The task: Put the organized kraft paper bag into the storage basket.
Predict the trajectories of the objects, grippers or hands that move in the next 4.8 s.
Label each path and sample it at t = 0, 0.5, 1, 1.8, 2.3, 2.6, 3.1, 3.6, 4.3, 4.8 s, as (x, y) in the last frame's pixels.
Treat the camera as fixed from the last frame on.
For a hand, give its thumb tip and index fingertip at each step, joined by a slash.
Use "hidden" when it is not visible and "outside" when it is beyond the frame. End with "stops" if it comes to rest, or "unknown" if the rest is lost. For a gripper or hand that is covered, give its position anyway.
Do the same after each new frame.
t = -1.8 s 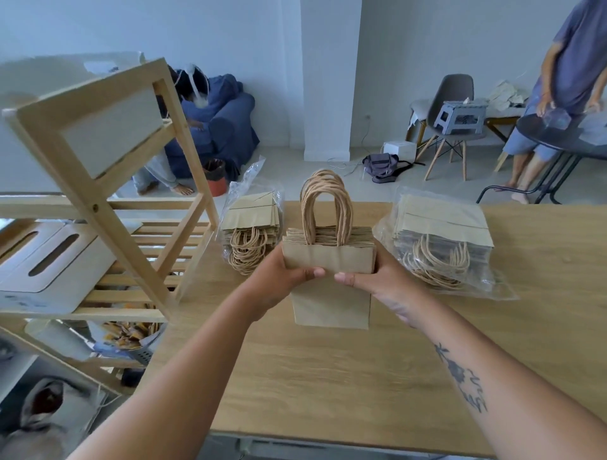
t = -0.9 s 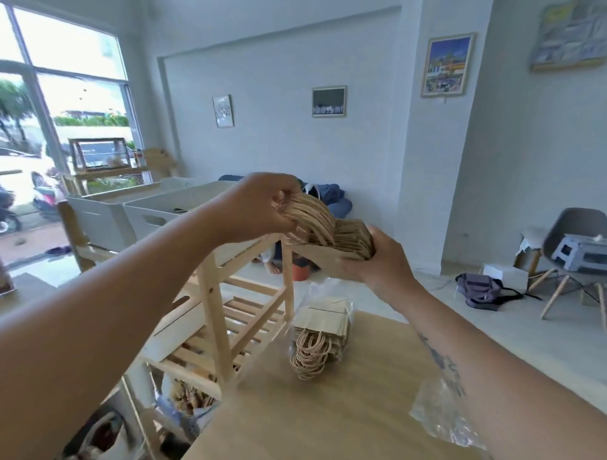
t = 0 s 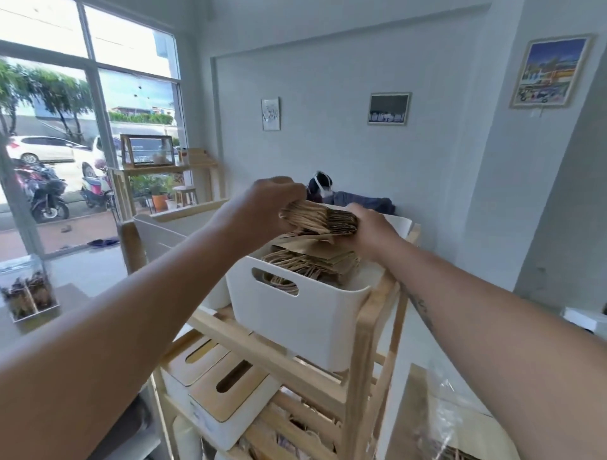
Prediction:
stack of small kraft paper bags: (321, 223) (313, 238) (327, 244) (341, 251) stops
left hand: (295, 223)/(296, 214) (309, 268)/(307, 207) (332, 268)/(325, 228) (350, 233)/(344, 218) (495, 334)/(458, 284) outside/(545, 412) outside outside outside outside
right hand: (324, 239)/(334, 220) (326, 251)/(332, 226) (339, 232)/(336, 236) (404, 223)/(390, 221) (520, 325)/(504, 287) outside/(595, 407) outside outside outside outside

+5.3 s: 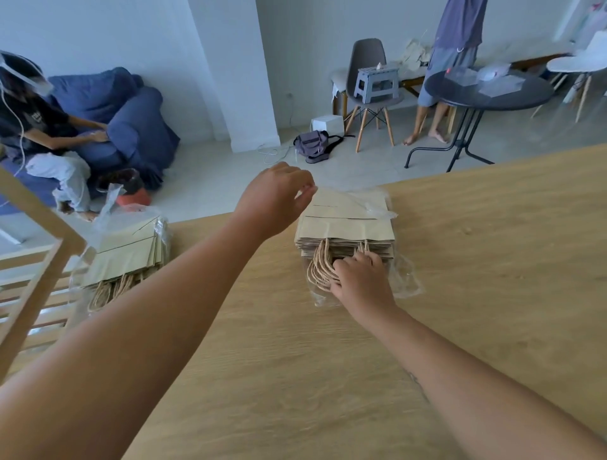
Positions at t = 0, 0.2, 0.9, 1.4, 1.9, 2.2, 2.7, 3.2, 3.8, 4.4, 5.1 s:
stack of large kraft paper bags: (345, 223) (358, 220) (378, 278) (313, 327) (272, 325) (269, 325) (227, 359) (176, 409) (166, 435) (227, 423) (273, 405)
plastic-wrapped pack of large kraft bags: (351, 237) (360, 242) (297, 223) (323, 269) stops
left hand: (312, 185)/(307, 188) (325, 182)/(319, 185) (314, 163)/(316, 181) (244, 354)/(257, 264) (207, 340)/(207, 302) (209, 356)/(199, 310) (188, 384)/(155, 349) (91, 409)/(82, 387) (74, 418)/(69, 394) (188, 451)/(181, 393) (226, 419)/(225, 369)
right hand: (338, 292)/(345, 288) (352, 272)/(357, 272) (357, 165)/(375, 173) (255, 255)/(269, 261) (203, 287)/(264, 216) (253, 365)/(287, 299) (226, 358)/(245, 321) (176, 393)/(200, 366) (143, 432)/(174, 389) (244, 422)/(250, 377) (289, 413)/(299, 367)

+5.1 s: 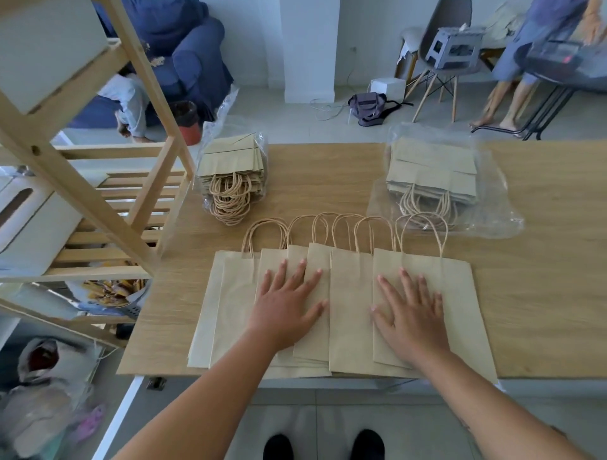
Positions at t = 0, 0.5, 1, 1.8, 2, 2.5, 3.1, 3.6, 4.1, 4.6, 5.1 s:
stack of large kraft paper bags: (343, 308) (350, 304) (349, 304) (322, 306) (326, 311) (321, 309) (319, 309) (317, 306) (304, 318) (307, 313) (315, 295)
left hand: (325, 298)/(320, 264) (293, 273)/(286, 251) (229, 262)/(237, 270) (276, 294)/(260, 262) (284, 303)/(265, 265) (284, 303)/(265, 265) (204, 290)/(171, 278) (254, 284)/(220, 275) (287, 276)/(241, 283) (292, 272)/(273, 284) (299, 253)/(277, 244)
right hand: (373, 306)/(381, 274) (353, 300)/(363, 269) (355, 297)/(367, 267) (337, 298)/(347, 267) (346, 302)/(357, 269) (349, 302)/(361, 271) (426, 306)/(438, 282) (361, 299)/(373, 269) (318, 296)/(344, 259) (322, 290)/(353, 258) (337, 262)/(348, 256)

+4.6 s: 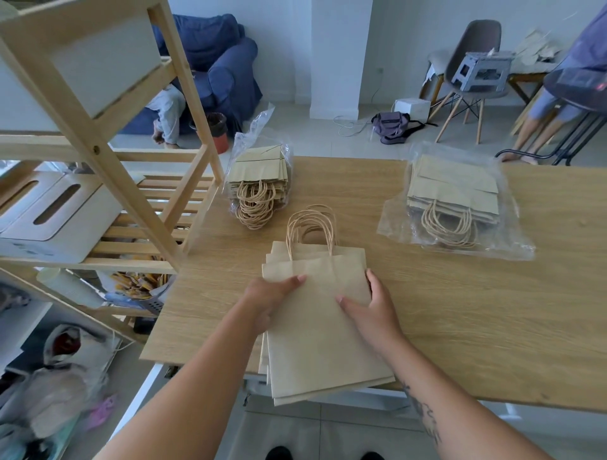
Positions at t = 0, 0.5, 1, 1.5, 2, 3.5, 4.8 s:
stack of large kraft paper bags: (321, 318) (330, 300) (328, 229) (327, 238) (328, 252) outside outside
left hand: (309, 277)/(289, 288) (318, 258)/(297, 248) (318, 221)/(277, 189) (317, 222)/(271, 191) (330, 196)/(310, 135) outside outside
right hand: (337, 297)/(369, 268) (353, 270)/(364, 265) (356, 223)/(373, 200) (356, 224)/(369, 203) (354, 251)/(358, 220) outside outside

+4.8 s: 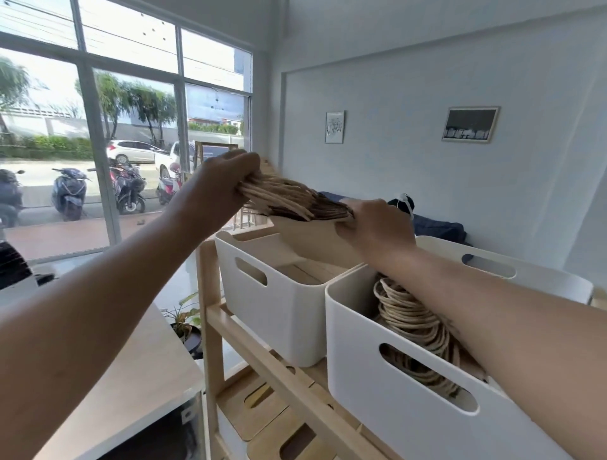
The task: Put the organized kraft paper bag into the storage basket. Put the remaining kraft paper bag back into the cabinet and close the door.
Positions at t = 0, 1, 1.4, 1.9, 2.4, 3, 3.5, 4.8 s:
stack of large kraft paper bags: (303, 211) (303, 266) (307, 261) (338, 274) hidden hidden hidden hidden
left hand: (249, 188)/(251, 186) (294, 272)/(286, 251) (291, 258)/(271, 254) (354, 242)/(334, 220) outside unknown
right hand: (344, 221)/(344, 221) (324, 283)/(310, 257) (309, 258)/(314, 243) (403, 254)/(400, 222) outside unknown

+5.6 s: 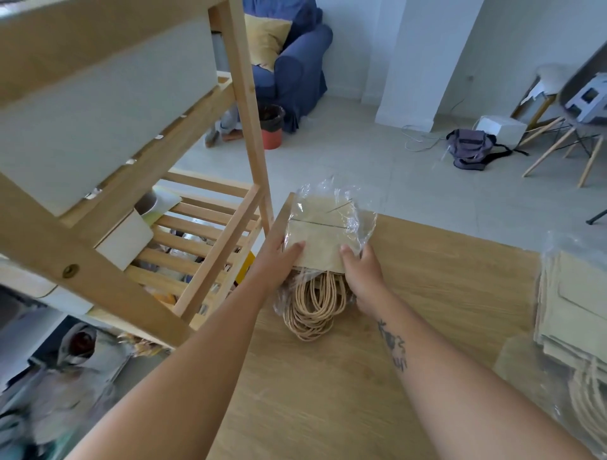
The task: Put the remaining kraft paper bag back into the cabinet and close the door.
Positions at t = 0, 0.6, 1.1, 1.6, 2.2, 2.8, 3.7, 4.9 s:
plastic-wrapped pack of small kraft bags: (321, 248) (322, 244) (326, 338) outside outside outside (273, 433) outside
left hand: (304, 242)/(296, 226) (299, 242)/(296, 229) (290, 353)/(276, 312) outside outside outside outside outside
right hand: (345, 243)/(359, 240) (348, 242)/(352, 235) (366, 342)/(368, 323) outside outside outside (289, 439)/(297, 411) outside

